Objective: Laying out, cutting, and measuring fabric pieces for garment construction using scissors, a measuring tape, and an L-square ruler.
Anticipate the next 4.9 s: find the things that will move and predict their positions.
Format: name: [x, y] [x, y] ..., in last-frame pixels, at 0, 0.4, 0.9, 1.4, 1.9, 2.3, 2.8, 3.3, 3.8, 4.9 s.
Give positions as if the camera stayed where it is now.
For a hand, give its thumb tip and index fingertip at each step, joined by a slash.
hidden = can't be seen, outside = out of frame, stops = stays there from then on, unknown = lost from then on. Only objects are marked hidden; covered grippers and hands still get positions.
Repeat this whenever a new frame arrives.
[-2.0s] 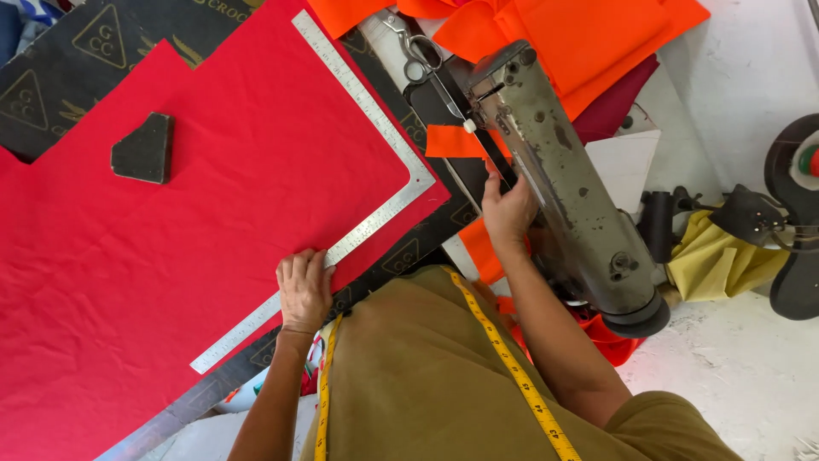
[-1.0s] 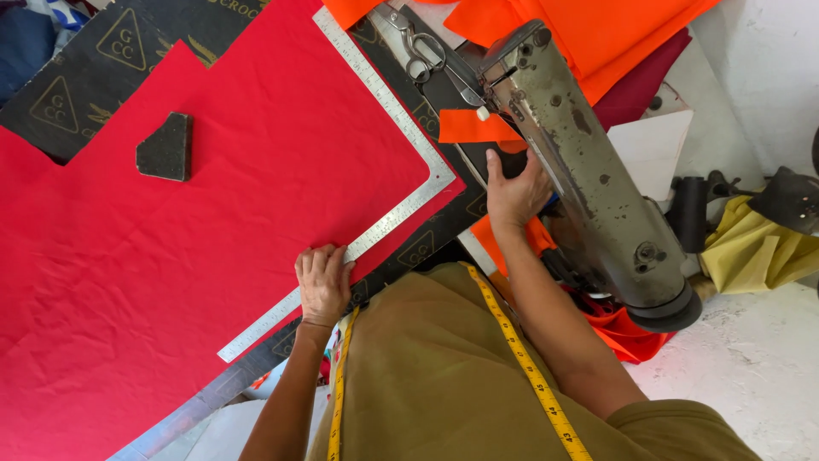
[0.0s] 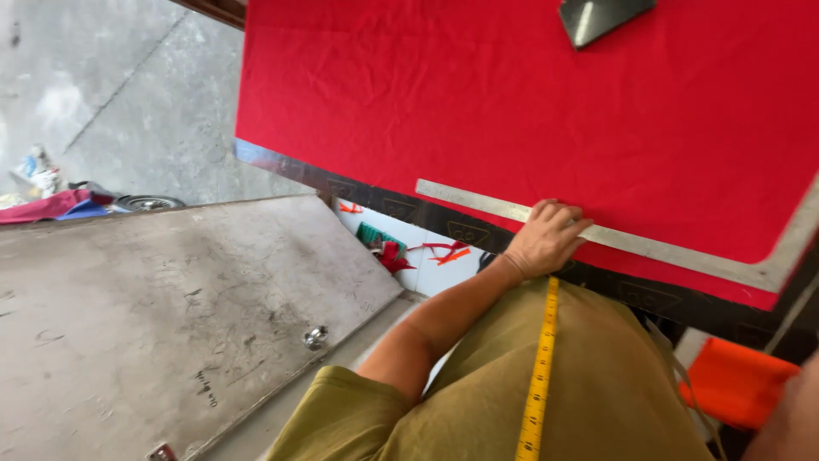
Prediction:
metal L-square ruler: [691, 260] [667, 248] [670, 250] [702, 252] [693, 250] [696, 247] [696, 249] [709, 251] [701, 253] [685, 245]
orange tailor's chalk: outside [818, 319] [790, 329] [792, 308] [781, 304] [772, 301] [773, 307] [804, 310] [800, 310] [775, 300]
left hand: [586, 237]/[589, 222] [583, 233]/[588, 216] [605, 230]/[611, 208] outside outside outside outside outside outside outside

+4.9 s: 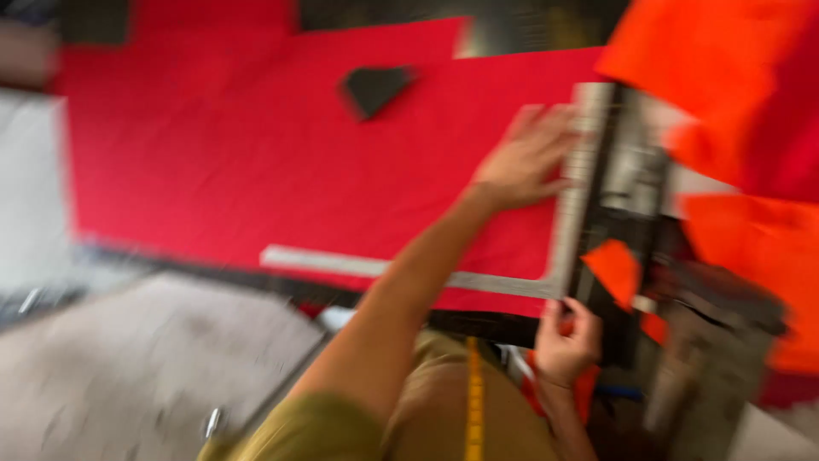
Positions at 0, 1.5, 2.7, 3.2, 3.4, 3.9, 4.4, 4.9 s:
metal L-square ruler: [496, 284] [509, 288] [500, 290] [471, 283] [486, 281] [486, 280] [500, 281] [502, 280]
orange tailor's chalk: [566, 324] [577, 328] [573, 339] [493, 305] [499, 304] [474, 335] [466, 320] [449, 296]
right hand: [558, 303]/[568, 301] [563, 305]/[580, 309] [558, 319]/[570, 314] [484, 286]/[499, 274] [489, 284]/[505, 272] [471, 334]/[491, 328] [461, 315]/[471, 318] [445, 288]/[429, 302]

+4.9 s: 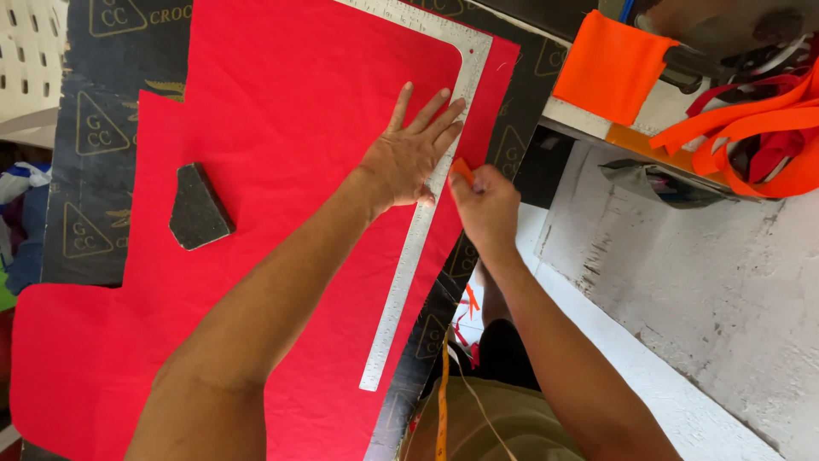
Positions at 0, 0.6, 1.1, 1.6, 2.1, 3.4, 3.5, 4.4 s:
metal L-square ruler: [459, 102] [459, 104] [459, 104] [459, 104] [456, 142] [395, 273] stops
orange tailor's chalk: [462, 170] [495, 68] [493, 75] [419, 292] [405, 323] [403, 322] [389, 367] [384, 370]
left hand: [431, 204]/[464, 124] [432, 200]/[463, 119] [425, 216]/[465, 117] [422, 221]/[466, 121] [417, 237]/[438, 199] [368, 379]/[383, 328] stops
right hand: [452, 174]/[464, 198] [486, 71]/[493, 92] [492, 70]/[501, 100] [419, 274]/[439, 302] [402, 324]/[409, 313] [398, 332]/[406, 335] [384, 372]/[393, 376] [373, 391]/[385, 393]

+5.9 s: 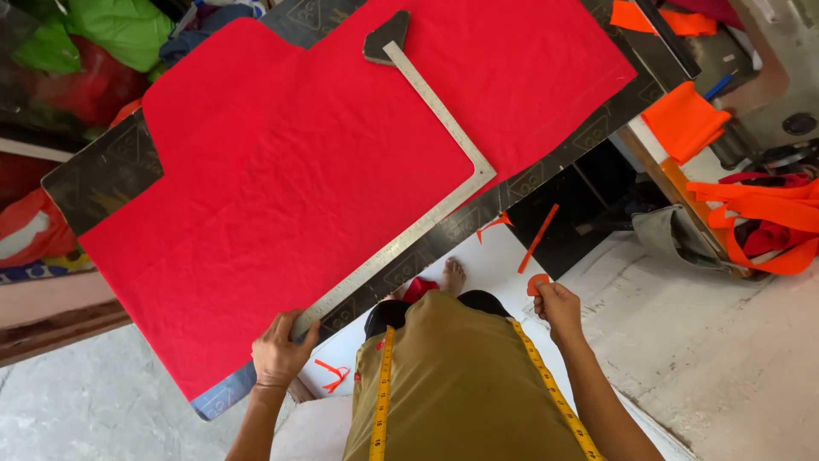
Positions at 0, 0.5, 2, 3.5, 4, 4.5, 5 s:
metal L-square ruler: [448, 205] [419, 211] [426, 198] [452, 185] [440, 191] [438, 194] [433, 195]
orange tailor's chalk: [539, 283] [508, 247] [489, 181] [516, 184] [440, 221] stops
dark stone fabric weight: [385, 37] [385, 37] [387, 17] [365, 34] [365, 34] [365, 34] hidden
left hand: [315, 321]/[300, 313] [287, 333]/[270, 329] [390, 33]/outside [409, 227]/[402, 212] [389, 238]/[386, 222] [385, 243]/[383, 227] [281, 321]/[275, 306]
right hand: [538, 283]/[537, 296] [506, 246]/[512, 257] [476, 181]/[477, 169] [499, 184]/[509, 162] [429, 213]/[443, 197] [426, 216]/[440, 199] [419, 217]/[440, 202]

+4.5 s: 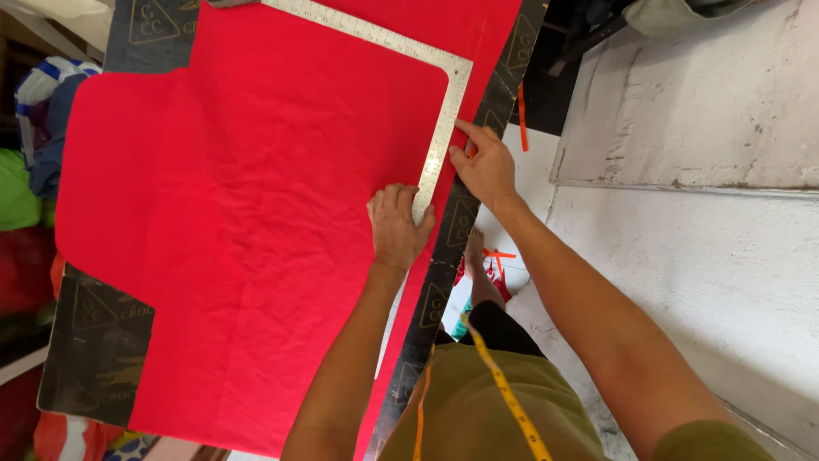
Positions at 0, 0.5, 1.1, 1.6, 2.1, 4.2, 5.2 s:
orange tailor's chalk: [471, 151] [470, 152] [476, 153] [502, 176] [495, 280] [498, 267] [474, 121]
left hand: [430, 207]/[416, 191] [387, 350]/[370, 341] [394, 354]/[377, 346] [329, 339]/[314, 329] [425, 176]/[430, 132] [428, 191]/[428, 154] [432, 200]/[455, 124]
right hand: [452, 149]/[455, 120] [447, 156]/[458, 124] [452, 157]/[460, 125] [491, 163]/[489, 153] [489, 289]/[493, 272] [493, 273]/[497, 257] [468, 126]/[474, 127]

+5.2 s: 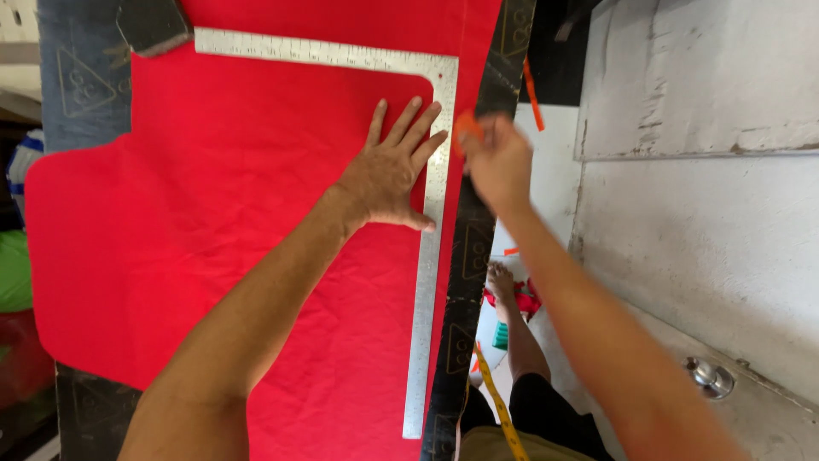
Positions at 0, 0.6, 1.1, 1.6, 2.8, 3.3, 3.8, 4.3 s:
metal L-square ruler: [440, 134] [440, 134] [441, 130] [451, 162] [437, 200] [437, 200] [437, 200] [429, 256]
orange tailor's chalk: [468, 128] [443, 308] [442, 336] [441, 366] [429, 428] [454, 235] outside [544, 412]
left hand: [434, 230]/[446, 135] [429, 238]/[447, 134] [429, 238]/[444, 136] [411, 397]/[417, 353] [412, 421]/[416, 346] [412, 423]/[418, 349] [414, 431]/[419, 353] [426, 374]/[399, 366]
right hand: [462, 135]/[469, 135] [437, 310]/[447, 327] [432, 367]/[431, 359] [436, 374]/[442, 369] [429, 434]/[434, 439] [447, 242]/[456, 243] outside [545, 413]/[549, 418]

